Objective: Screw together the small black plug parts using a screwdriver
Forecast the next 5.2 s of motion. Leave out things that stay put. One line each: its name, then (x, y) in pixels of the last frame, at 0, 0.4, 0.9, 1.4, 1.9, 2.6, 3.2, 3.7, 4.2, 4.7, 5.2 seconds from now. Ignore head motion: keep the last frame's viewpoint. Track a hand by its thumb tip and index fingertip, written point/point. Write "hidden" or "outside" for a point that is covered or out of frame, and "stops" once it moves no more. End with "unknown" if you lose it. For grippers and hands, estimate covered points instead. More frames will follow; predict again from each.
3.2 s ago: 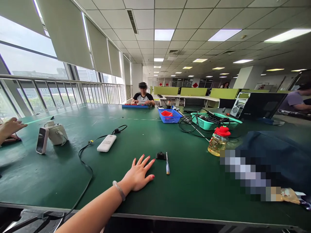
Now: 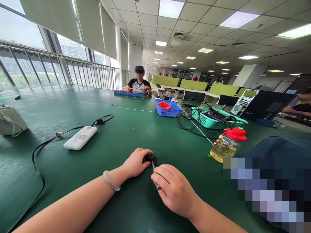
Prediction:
clear-handled screwdriver: (155, 175) (156, 174) (165, 162) (167, 158) (168, 156) (168, 157) (170, 156) (169, 157) (169, 159) (170, 158) (160, 168)
black plug insert with metal prongs: (154, 159) (154, 159) (162, 152) hidden hidden hidden hidden (171, 153) stops
right hand: (160, 181)/(150, 179) (162, 179)/(152, 178) (168, 164)/(161, 162) (169, 156)/(169, 155) (171, 153)/(171, 153) (170, 153)/(170, 153) (173, 152)/(174, 146) (170, 154)/(172, 153) (169, 156)/(171, 154) (170, 154)/(172, 154) (165, 170)/(159, 166)

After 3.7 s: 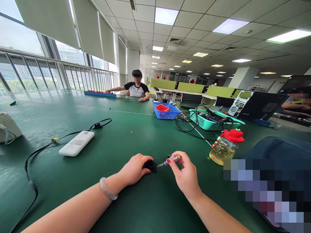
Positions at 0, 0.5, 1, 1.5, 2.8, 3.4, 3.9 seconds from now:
clear-handled screwdriver: (169, 161) (168, 163) (169, 162) (159, 173) (162, 164) (188, 152) (188, 152)
black plug housing: (149, 165) (148, 165) (149, 165) (148, 164) (148, 164) (147, 157) (145, 160)
left hand: (150, 171)/(153, 161) (150, 171)/(154, 161) (149, 171)/(153, 161) (150, 171)/(153, 160) (150, 169)/(154, 159) (143, 158)/(150, 153) (143, 159)/(147, 158)
right hand: (169, 159)/(171, 157) (168, 161)/(170, 158) (168, 158)/(171, 158) (164, 175)/(157, 171) (165, 164)/(161, 162) (194, 147)/(198, 144) (193, 146)/(196, 143)

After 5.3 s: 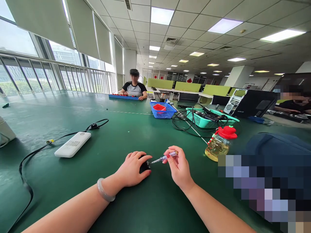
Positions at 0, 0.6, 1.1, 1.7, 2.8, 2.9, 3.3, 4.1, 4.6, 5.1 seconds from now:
clear-handled screwdriver: (164, 158) (166, 161) (167, 162) (169, 159) (168, 160) (168, 162) stops
black plug housing: (143, 167) (143, 166) (117, 162) (78, 157) (79, 161) (79, 159) (75, 161) (69, 170) (80, 159) (83, 161)
small square black plug cover: hidden hidden hidden (83, 161) (85, 160) (86, 159) (84, 160) (84, 160) (86, 160) (90, 160)
left hand: (149, 171)/(152, 158) (148, 168)/(147, 166) (123, 162)/(123, 163) (84, 154)/(85, 148) (84, 156)/(87, 151) (84, 157)/(88, 152) (83, 161)/(83, 152) (64, 174)/(72, 164) (78, 159)/(84, 152) (83, 164)/(87, 154)
right hand: (169, 155)/(168, 150) (170, 147)/(172, 146) (168, 146)/(170, 146) (170, 145)/(172, 145) (169, 146)/(170, 145) (169, 146)/(170, 145) (168, 147)/(169, 145) stops

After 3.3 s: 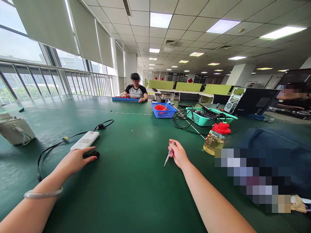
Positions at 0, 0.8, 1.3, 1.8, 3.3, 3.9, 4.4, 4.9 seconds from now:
clear-handled screwdriver: (168, 156) (168, 156) (168, 157) (168, 156) (165, 157) (158, 164) stops
black plug housing: (88, 155) (83, 164) (92, 154) (94, 155) (149, 155) stops
small square black plug cover: (96, 155) (96, 155) (97, 154) (100, 155) (154, 157) hidden hidden hidden
left hand: (96, 155)/(94, 148) (80, 166)/(85, 158) (91, 153)/(95, 148) (95, 158)/(97, 150) (150, 159)/(153, 152) stops
right hand: (168, 142)/(169, 141) (168, 143)/(169, 141) (168, 143)/(168, 141) (167, 143)/(168, 141) (162, 149)/(162, 159) (151, 162)/(155, 168) stops

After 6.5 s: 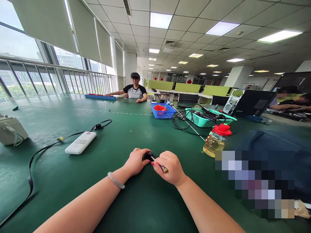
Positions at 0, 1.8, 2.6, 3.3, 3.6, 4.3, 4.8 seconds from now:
clear-handled screwdriver: (159, 165) hidden (165, 152) (163, 153) (161, 158) (162, 153) (165, 150)
left hand: (148, 160)/(151, 153) (148, 162)/(152, 154) (149, 163)/(151, 153) (148, 163)/(152, 153) (148, 163)/(152, 152) (148, 162)/(153, 152) (142, 154)/(149, 147)

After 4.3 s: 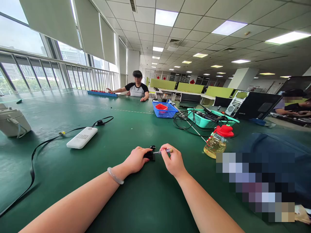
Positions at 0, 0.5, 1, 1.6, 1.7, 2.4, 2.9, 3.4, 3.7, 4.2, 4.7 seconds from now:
black plug insert with metal prongs: (153, 148) (153, 148) (153, 148) (153, 148) (153, 148) (153, 153) (151, 152) (152, 153) (152, 154) (147, 157) (147, 156)
small square black plug cover: (152, 157) (149, 157) (149, 157) (147, 155) (145, 155) hidden hidden hidden hidden hidden hidden
left hand: (148, 160)/(153, 151) (142, 152)/(150, 145) (141, 154)/(143, 152) (148, 158)/(150, 155) (146, 157)/(147, 155) (149, 159)/(147, 149) (150, 159)/(149, 149) (150, 160)/(148, 152) (150, 159)/(150, 148) (150, 160)/(150, 149) (150, 161)/(150, 155)
right hand: (163, 149)/(161, 154) (168, 145)/(165, 148) (161, 147)/(159, 148) (161, 147)/(159, 148) (161, 147)/(160, 149) (164, 145)/(164, 150) (161, 148)/(160, 153) (160, 150)/(159, 155) (164, 146)/(163, 150) (160, 148)/(159, 153) (163, 145)/(162, 151)

